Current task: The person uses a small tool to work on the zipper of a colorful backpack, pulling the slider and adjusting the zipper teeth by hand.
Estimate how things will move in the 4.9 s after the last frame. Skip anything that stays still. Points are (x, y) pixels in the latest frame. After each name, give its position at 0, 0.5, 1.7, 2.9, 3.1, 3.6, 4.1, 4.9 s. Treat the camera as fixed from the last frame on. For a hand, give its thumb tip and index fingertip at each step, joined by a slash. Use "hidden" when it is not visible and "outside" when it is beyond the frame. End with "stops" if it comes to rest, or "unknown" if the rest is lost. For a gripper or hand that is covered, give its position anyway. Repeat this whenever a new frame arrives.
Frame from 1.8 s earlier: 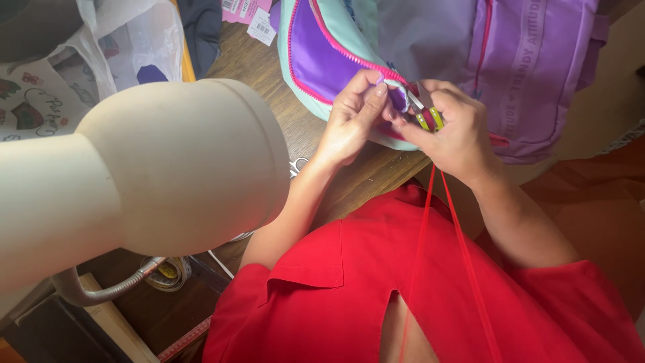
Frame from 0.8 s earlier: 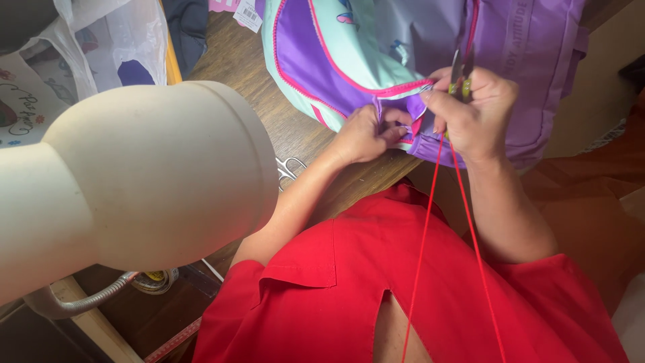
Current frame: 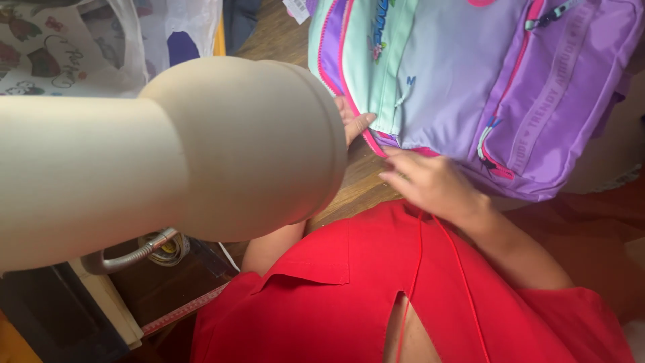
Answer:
mint and purple backpack: (464, 66) (454, 74) (453, 86) (454, 83) stops
yellow-handled thread snips: (429, 140) (390, 156) (408, 152) (409, 154) (419, 164) (424, 163) (419, 152) (419, 153)
left hand: (365, 129)/(352, 115) (344, 160)/(335, 150) (389, 144)/(385, 148) (390, 145)/(384, 151) (397, 144)/(396, 150) (408, 158)/(408, 158) (411, 157)/(410, 161) (412, 160)/(408, 164)
right hand: (383, 170)/(388, 161) (393, 133)/(375, 156) (406, 140)/(406, 169) (410, 142)/(408, 168) (414, 146)/(408, 173) (418, 144)/(413, 173) (415, 140)/(412, 166) (416, 140)/(415, 167)

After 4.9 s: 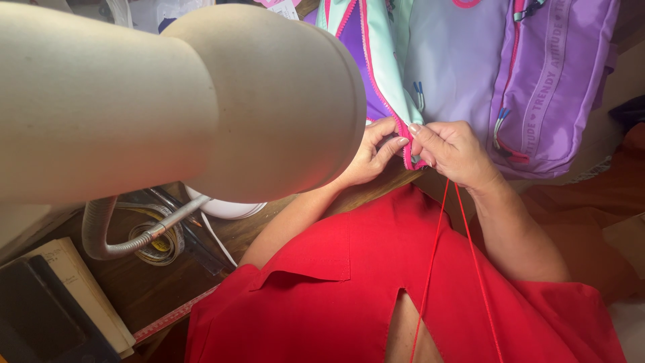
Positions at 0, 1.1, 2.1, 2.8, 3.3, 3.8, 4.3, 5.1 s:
mint and purple backpack: (456, 61) (489, 57) (445, 54) (448, 51) (451, 50) (451, 49) (448, 48) (453, 47)
yellow-handled thread snips: (417, 137) (466, 174) (398, 148) (393, 142) (393, 144) (396, 146) (390, 141) (389, 141)
left hand: (413, 140)/(408, 145) (398, 126)/(394, 122) (377, 141)/(376, 147) (383, 137)/(383, 139) (381, 138)/(379, 140) stops
right hand: (414, 123)/(413, 151) (465, 172)/(449, 188) (406, 137)/(410, 162) (401, 136)/(397, 164) (398, 142)/(397, 167) (402, 136)/(398, 169) (394, 135)/(393, 163) (392, 136)/(388, 162)

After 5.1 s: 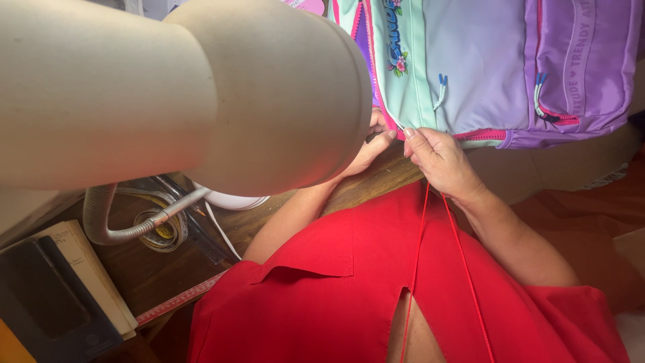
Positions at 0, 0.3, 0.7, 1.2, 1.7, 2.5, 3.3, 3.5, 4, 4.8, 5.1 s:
mint and purple backpack: (481, 38) (480, 38) (481, 38) (483, 38) (480, 37) (476, 34) (476, 32) (477, 31) (466, 48) stops
yellow-handled thread snips: (406, 132) (406, 131) (405, 136) (405, 130) (402, 126) (404, 125) (400, 122) (435, 124) (446, 110) (415, 143) (412, 139)
left hand: (394, 132)/(392, 131) (397, 130)/(393, 130) (394, 129)/(391, 129) (395, 135)/(391, 134) (401, 134)/(397, 131) (403, 128)/(398, 124) (405, 130)/(399, 124) (407, 127)/(401, 122) (397, 144)/(389, 137) (387, 132)/(388, 135) (390, 136)/(392, 137)
right hand: (410, 127)/(403, 154) (410, 127)/(404, 154) (412, 135)/(407, 162) (410, 124)/(405, 152) (406, 123)/(400, 148) (410, 122)/(406, 151) (404, 118)/(401, 144) (408, 127)/(416, 125) (433, 118)/(436, 120) (427, 136)/(415, 163) (418, 132)/(412, 158)

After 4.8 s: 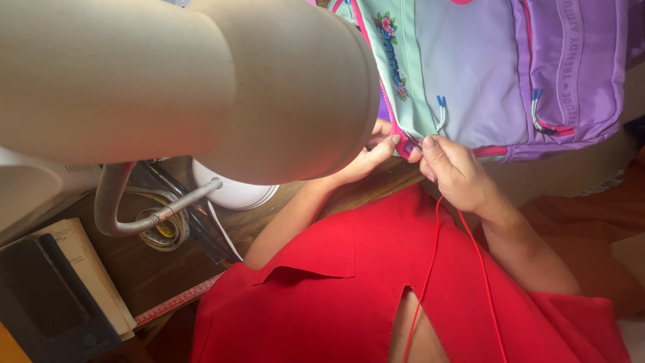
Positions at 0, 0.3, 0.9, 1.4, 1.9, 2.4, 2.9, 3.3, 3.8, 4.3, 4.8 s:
mint and purple backpack: (472, 52) (471, 53) (473, 51) (474, 51) (472, 53) (473, 52) (477, 53) (479, 61) (487, 50) (472, 58) (473, 62)
yellow-handled thread snips: (419, 144) (416, 141) (414, 139) (412, 135) (412, 138) (418, 135) (418, 134) (432, 139) (437, 152) (432, 147) (429, 146)
left hand: (392, 134)/(393, 136) (395, 137)/(397, 139) (395, 137)/(399, 137) (396, 122)/(399, 134) (397, 118)/(404, 125) (400, 120)/(407, 123) (408, 124)/(413, 136) (421, 131)/(427, 138) (418, 139)/(420, 144) (421, 139)/(419, 145) (419, 132)/(419, 141)
right hand: (431, 138)/(419, 164) (422, 134)/(415, 159) (414, 133)/(407, 157) (415, 131)/(407, 154) (415, 137)/(414, 153) (420, 130)/(411, 151) (421, 131)/(412, 154) (436, 135)/(427, 159) (431, 148)/(427, 161) stops

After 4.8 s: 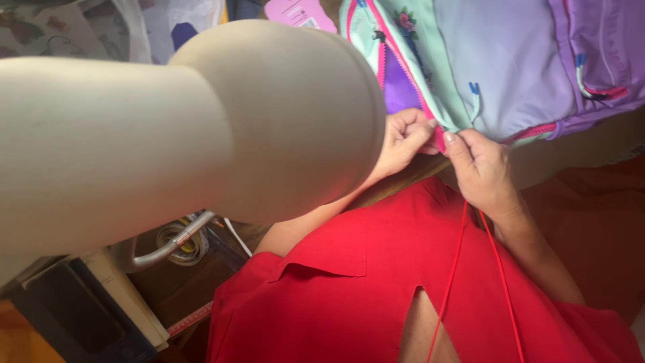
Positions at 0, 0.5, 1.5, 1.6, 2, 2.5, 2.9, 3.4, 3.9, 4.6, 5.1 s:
mint and purple backpack: (494, 35) (499, 34) (497, 33) (497, 33) (501, 31) (501, 27) (499, 30) (511, 24) (509, 28) (517, 27) (502, 36)
yellow-handled thread snips: (448, 135) (446, 136) (447, 131) (450, 134) (442, 129) (446, 132) (441, 131) (471, 145) (456, 127) (456, 145) (454, 151)
left hand: (436, 121)/(437, 131) (434, 129)/(437, 132) (428, 129)/(431, 135) (426, 129)/(430, 134) (429, 129)/(434, 135) (427, 129)/(430, 136) (426, 128)/(428, 137) (428, 131)/(428, 142) (424, 137)/(423, 146) (434, 129)/(422, 133) (424, 126)/(425, 133)
right hand: (452, 135)/(451, 153) (449, 140)/(451, 149) (453, 126)/(445, 155) (454, 129)/(446, 157) (448, 129)/(440, 154) (453, 130)/(443, 159) (445, 128)/(441, 156) (444, 141)/(460, 125) (450, 118)/(456, 127) (438, 141)/(443, 134) (465, 132)/(441, 150)

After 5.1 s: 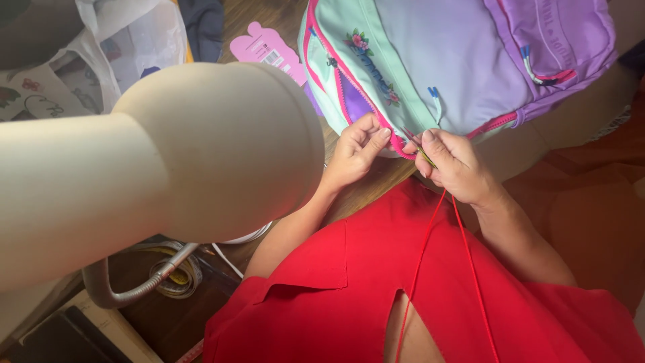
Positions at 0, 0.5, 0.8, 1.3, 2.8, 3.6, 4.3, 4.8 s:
mint and purple backpack: (443, 40) (442, 41) (441, 39) (441, 38) (454, 35) (454, 42) (456, 47) (456, 48)
yellow-handled thread snips: (421, 150) (413, 146) (410, 143) (405, 138) (422, 143) (408, 153) (442, 137) (444, 140)
left hand: (389, 131)/(392, 137) (390, 134)/(392, 136) (392, 135)/(393, 139) (391, 135)/(393, 139) (394, 140)/(398, 145) (390, 131)/(381, 120) (399, 150)/(389, 127) (395, 150)/(389, 126)
right hand: (428, 132)/(410, 151) (419, 136)/(418, 160) (414, 135)/(413, 156) (411, 132)/(410, 156) (403, 149)/(411, 125) (404, 148)/(415, 155) (432, 136)/(441, 141) (436, 140)/(441, 143)

